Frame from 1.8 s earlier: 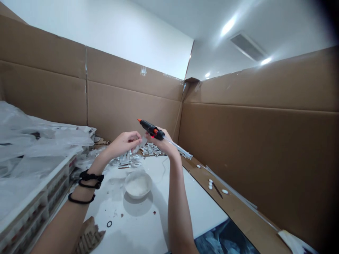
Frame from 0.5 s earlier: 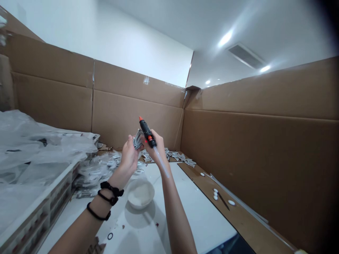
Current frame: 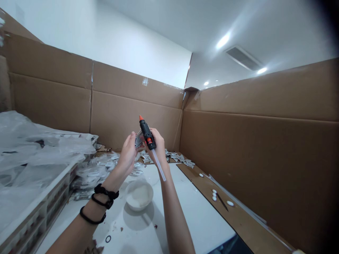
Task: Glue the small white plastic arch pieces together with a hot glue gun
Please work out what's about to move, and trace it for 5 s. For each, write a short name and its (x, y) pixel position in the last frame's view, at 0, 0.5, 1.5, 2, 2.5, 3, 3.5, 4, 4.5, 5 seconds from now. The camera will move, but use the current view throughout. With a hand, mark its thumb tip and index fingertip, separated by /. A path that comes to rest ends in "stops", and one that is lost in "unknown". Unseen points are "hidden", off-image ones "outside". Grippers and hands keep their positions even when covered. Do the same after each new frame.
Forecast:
black and orange hot glue gun: (147, 134) (156, 133) (154, 135) (163, 130) (158, 131) (152, 132) (154, 134) (149, 137) stops
white plastic arch piece: (139, 140) (134, 132) (133, 132) (137, 134) (138, 139) (134, 137) (130, 136) stops
left hand: (135, 133)/(141, 136) (133, 129)/(133, 130) (134, 131)/(134, 128) (140, 134)/(138, 133) (143, 140)/(143, 138) (125, 129)/(141, 134) (122, 125)/(134, 134) stops
right hand: (147, 139)/(143, 135) (150, 134)/(152, 140) (150, 136)/(155, 146) (153, 131)/(153, 133) (149, 134)/(149, 136) (142, 135)/(142, 140) (151, 133)/(149, 143) (148, 136)/(148, 145) (148, 136)/(151, 146) (144, 139)/(153, 149)

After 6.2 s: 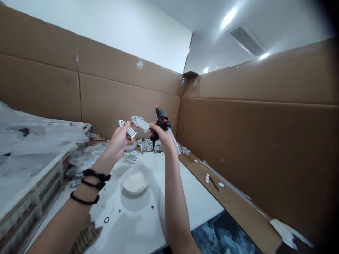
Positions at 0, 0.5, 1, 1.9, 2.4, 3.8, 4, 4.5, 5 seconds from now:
black and orange hot glue gun: (162, 120) (175, 142) (167, 148) (152, 118) (148, 118) (147, 122) (147, 122) (148, 122) (150, 121)
white plastic arch piece: (128, 129) (144, 169) (143, 163) (126, 129) (131, 121) (123, 117) stops
left hand: (131, 123)/(136, 123) (140, 180)/(139, 177) (140, 171)/(138, 170) (133, 121)/(133, 124) (123, 115)/(133, 118) (125, 117)/(127, 112) (127, 117)/(129, 112) (128, 118)/(130, 112) (125, 118)/(126, 113)
right hand: (151, 124)/(153, 126) (169, 140)/(169, 141) (162, 145)/(162, 146) (143, 121)/(144, 124) (143, 124)/(144, 125) (143, 122)/(144, 131) (142, 121)/(144, 132) (144, 121)/(150, 134) (146, 119)/(152, 132)

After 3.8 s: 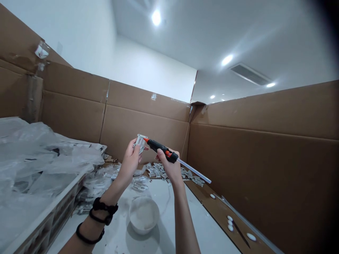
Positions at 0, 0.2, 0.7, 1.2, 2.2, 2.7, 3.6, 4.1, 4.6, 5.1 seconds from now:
black and orange hot glue gun: (161, 150) (161, 149) (162, 149) (163, 149) (163, 150) (160, 151) (161, 151) (162, 151) (162, 151) (169, 146)
left hand: (142, 144)/(144, 139) (144, 144)/(145, 139) (144, 145)/(146, 139) (142, 144)/(142, 139) (140, 144)/(140, 145) (141, 144)/(143, 144) stops
right hand: (157, 149)/(157, 158) (157, 149)/(157, 158) (158, 148)/(163, 161) (160, 147)/(165, 159) (160, 150)/(160, 158) (158, 150)/(157, 158) (157, 149)/(161, 161) (158, 149)/(163, 162) (159, 149)/(164, 162) (162, 147)/(165, 153)

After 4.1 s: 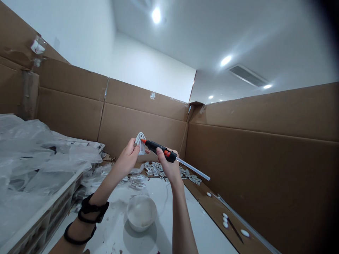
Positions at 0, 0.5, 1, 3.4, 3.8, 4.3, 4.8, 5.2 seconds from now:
black and orange hot glue gun: (160, 150) (160, 151) (167, 145) (148, 148) (147, 148) (165, 145) (163, 148) (162, 149)
thin translucent plastic bag: hidden hidden hidden hidden (130, 149) (142, 149) (142, 152) (145, 155)
right hand: (157, 149)/(161, 161) (157, 148)/(162, 161) (160, 146)/(164, 153) (142, 153)/(144, 152) (141, 150)/(143, 152) (158, 145)/(158, 150) (157, 148)/(159, 154) (158, 154)/(156, 151)

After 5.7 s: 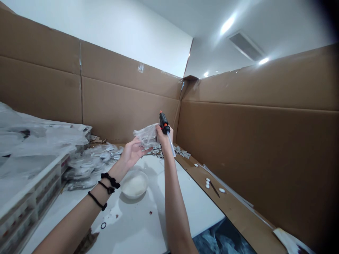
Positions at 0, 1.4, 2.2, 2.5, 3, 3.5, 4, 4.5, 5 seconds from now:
black and orange hot glue gun: (164, 123) (164, 121) (178, 121) (178, 120) (179, 121) (180, 121) (164, 125) (145, 134) (151, 124)
thin translucent plastic bag: (147, 136) (145, 131) outside hidden hidden hidden hidden hidden hidden
pair of white plastic arch pieces: hidden (138, 154) (24, 127) (62, 121) (129, 163) (129, 185) (130, 166) (130, 157) (129, 145)
small translucent plastic sheet: hidden hidden hidden hidden hidden hidden hidden (139, 140) (138, 133)
left hand: (143, 141)/(144, 137) (139, 139)/(141, 141) outside/(21, 112) (45, 108)/(63, 104) (141, 151)/(131, 158) (138, 183)/(139, 180) (141, 157)/(140, 158) (139, 141)/(136, 143) (126, 127)/(129, 137)
right hand: (157, 124)/(160, 130) (158, 124)/(158, 122) (171, 117)/(168, 119) (171, 117)/(167, 120) (172, 119)/(168, 123) (173, 119)/(168, 122) (155, 128)/(157, 129) (143, 140)/(144, 143) (143, 128)/(145, 132)

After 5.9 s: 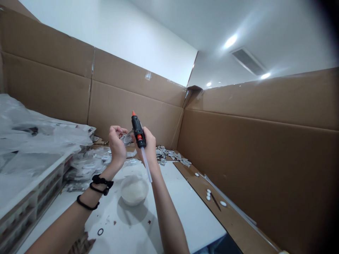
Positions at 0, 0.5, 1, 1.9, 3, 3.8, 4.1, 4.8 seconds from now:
black and orange hot glue gun: (138, 131) (156, 127) (152, 131) (153, 132) (161, 129) (156, 131) (154, 133) (153, 134)
pair of white plastic arch pieces: (127, 139) (136, 133) (135, 132) (133, 131) (131, 126) (133, 131) stops
left hand: (113, 129)/(121, 132) (138, 129)/(138, 136) unknown
right hand: (137, 138)/(138, 138) (149, 127)/(151, 131) (151, 130)/(149, 137) (152, 129)/(153, 142) (157, 125)/(156, 136) (157, 128)/(151, 136) (155, 129)/(153, 140) (153, 130)/(154, 142)

